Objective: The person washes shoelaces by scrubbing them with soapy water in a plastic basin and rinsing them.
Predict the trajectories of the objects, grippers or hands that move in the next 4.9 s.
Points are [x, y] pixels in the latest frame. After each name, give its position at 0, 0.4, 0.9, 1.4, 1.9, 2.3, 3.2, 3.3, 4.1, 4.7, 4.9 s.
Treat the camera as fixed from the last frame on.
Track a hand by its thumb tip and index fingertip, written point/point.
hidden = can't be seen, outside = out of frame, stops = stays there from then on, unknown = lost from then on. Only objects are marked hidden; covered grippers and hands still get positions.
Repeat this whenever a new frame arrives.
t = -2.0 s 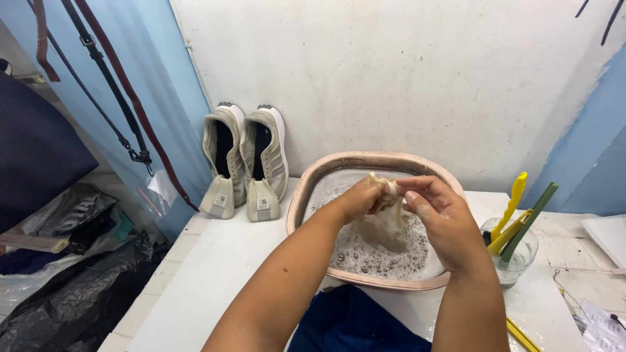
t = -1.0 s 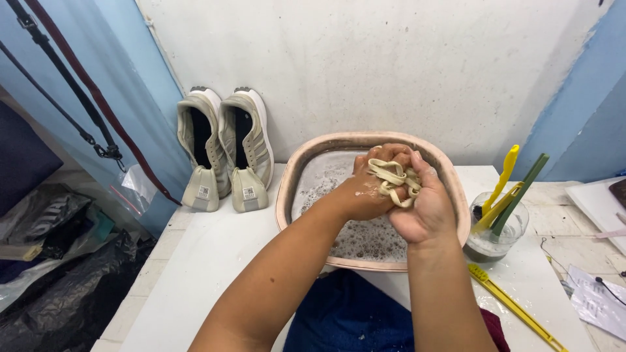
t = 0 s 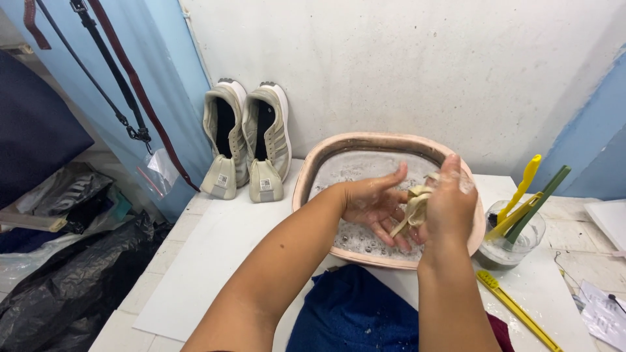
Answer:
cream flat shoelace: [416, 205] [400, 181] [393, 168] [408, 172] [420, 179] [426, 185] [407, 205] [400, 209] [404, 193] [399, 215] [399, 216]
left hand: [408, 157]/[427, 211] [412, 161]/[409, 174] [400, 152]/[396, 169] [417, 168]/[410, 164] [421, 164]/[422, 160] [414, 148]/[387, 173] [381, 219]/[399, 210] [378, 232]/[385, 209] [404, 191]/[413, 183] [371, 227]/[379, 215] [387, 219]/[401, 212]
right hand: [454, 158]/[447, 176] [404, 189]/[407, 161] [411, 175]/[410, 196] [395, 188]/[402, 179] [449, 157]/[430, 181] [452, 168]/[471, 167] [417, 217]/[416, 197] [417, 230]/[407, 211] [422, 196]/[407, 173] [437, 209]/[415, 194] [433, 204]/[415, 190]

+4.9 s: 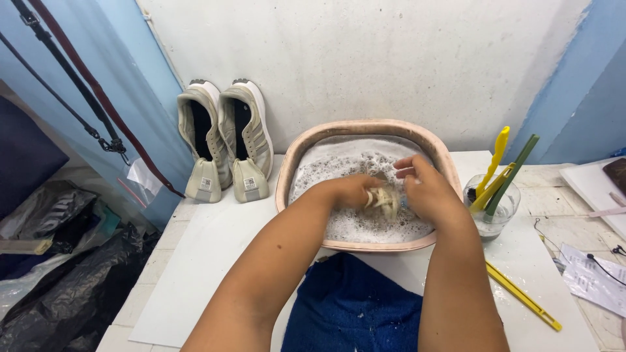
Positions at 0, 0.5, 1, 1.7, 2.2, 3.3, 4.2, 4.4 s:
cream flat shoelace: [382, 199] [370, 165] [354, 151] [357, 150] [361, 156] [377, 175] [403, 145] [376, 131]
left hand: [371, 204]/[385, 195] [365, 126]/[401, 148] [313, 119]/[363, 111] [328, 117]/[382, 116] [339, 121]/[393, 126] [359, 193]/[369, 169] [373, 146]/[374, 161] [337, 120]/[344, 136]
right hand: [412, 183]/[394, 171] [382, 184]/[397, 143] [422, 144]/[414, 155] [388, 162]/[387, 155] [372, 175]/[377, 166] [443, 145]/[436, 148] [507, 139]/[507, 145] [461, 143]/[463, 149]

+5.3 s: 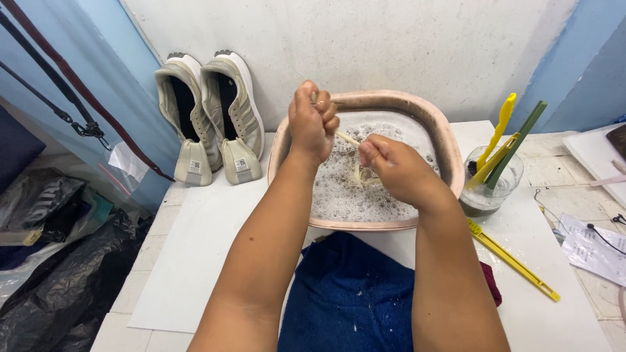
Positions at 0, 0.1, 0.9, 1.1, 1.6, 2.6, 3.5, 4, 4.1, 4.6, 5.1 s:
cream flat shoelace: [346, 139] [343, 139] [362, 128] [325, 117] [364, 148] [373, 143] [297, 122] [375, 151] [365, 157] [305, 143] [342, 161]
left hand: [310, 84]/[311, 103] [295, 86]/[297, 102] [346, 104]/[348, 126] [261, 83]/[270, 101] [379, 118]/[368, 133] [352, 122]/[362, 116] [257, 96]/[274, 89] [394, 148]/[379, 169] [362, 126]/[369, 146] [244, 107]/[276, 118] [315, 112]/[333, 107]
right hand: [364, 142]/[361, 163] [371, 145]/[370, 164] [382, 141]/[379, 161] [391, 140]/[385, 164] [382, 140]/[376, 156] [392, 146]/[388, 163] [401, 143]/[394, 160] [400, 142]/[390, 159] [394, 143]/[387, 159] [425, 136]/[416, 154] [400, 174]/[393, 162]

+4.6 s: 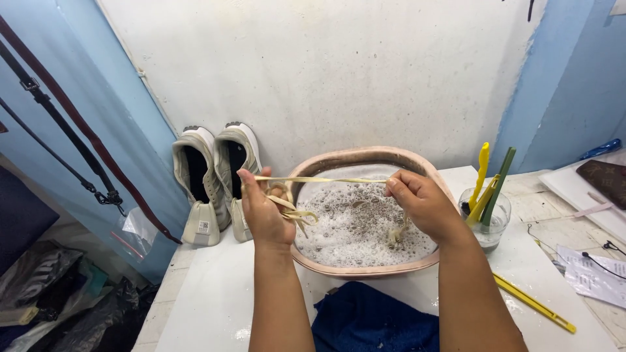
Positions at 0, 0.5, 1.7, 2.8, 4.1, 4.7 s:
cream flat shoelace: [291, 196] [324, 208] [316, 201] [318, 207] stops
left hand: [239, 170]/[266, 177] [297, 170]/[312, 164] [331, 180]/[323, 171] [300, 169]/[311, 178] [278, 185]/[281, 198] [282, 183]/[285, 197]
right hand: [393, 183]/[387, 198] [374, 216]/[368, 207] [382, 184]/[381, 204] [374, 189]/[374, 210] [359, 193]/[339, 192] [350, 209]/[353, 227]

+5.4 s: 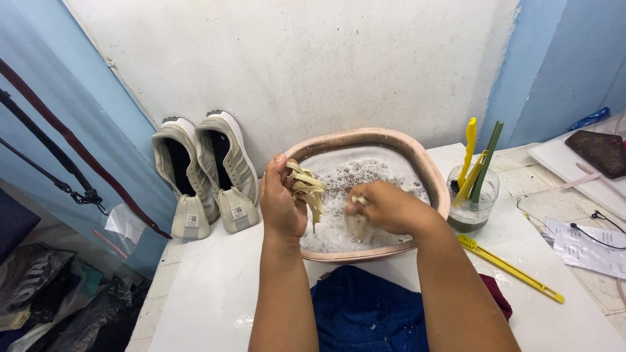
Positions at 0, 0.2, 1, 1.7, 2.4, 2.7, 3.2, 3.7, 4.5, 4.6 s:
cream flat shoelace: [306, 188] [305, 187] [302, 181] [293, 181] stops
cream flat shoelace: [358, 215] [372, 208] [377, 201] [380, 196] [368, 184] [371, 169] [372, 168] [374, 167] hidden hidden
left hand: [282, 158]/[282, 174] [280, 155]/[281, 172] [271, 152]/[275, 175] [260, 157]/[264, 182] [252, 159]/[256, 183] [253, 158]/[257, 182] stops
right hand: [359, 214]/[348, 206] [365, 178]/[363, 162] [376, 226]/[374, 209] [374, 179]/[374, 178] [363, 166]/[377, 185] [368, 163]/[359, 160] [389, 211]/[385, 206] [357, 153]/[366, 159] [387, 212]/[383, 192] [392, 211]/[389, 186]

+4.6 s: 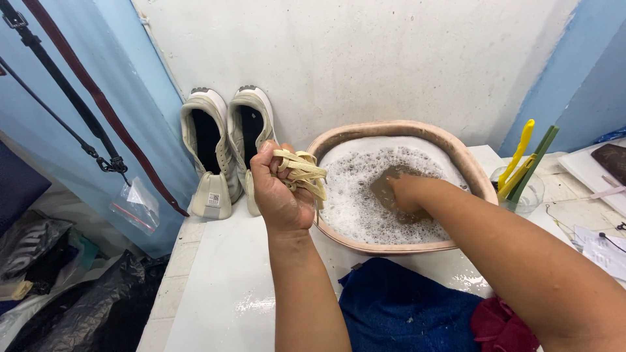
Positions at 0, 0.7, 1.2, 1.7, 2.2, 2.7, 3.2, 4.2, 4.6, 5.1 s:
cream flat shoelace: [302, 173] [298, 172] [295, 173] [295, 173] [296, 173] [296, 173] [297, 174] [345, 185] [336, 191] [337, 191]
cream flat shoelace: hidden hidden hidden hidden [404, 208] [377, 213] [386, 190] [384, 222] [370, 226] [367, 229]
left hand: [270, 145]/[271, 170] [264, 145]/[266, 172] [258, 147]/[263, 174] [258, 145]/[262, 172] [260, 145]/[263, 171] [262, 145]/[265, 171] [262, 146]/[265, 171] [342, 151]/[338, 170] [335, 158]/[337, 171] [336, 158]/[331, 177]
right hand: [393, 208]/[391, 182] [384, 226]/[366, 235] [354, 180]/[338, 177] [407, 218]/[391, 202] [404, 208]/[398, 219] [373, 213]/[378, 210] [386, 197]/[386, 208] [388, 232]/[377, 225] [378, 231]/[360, 218] [376, 236]/[360, 221]

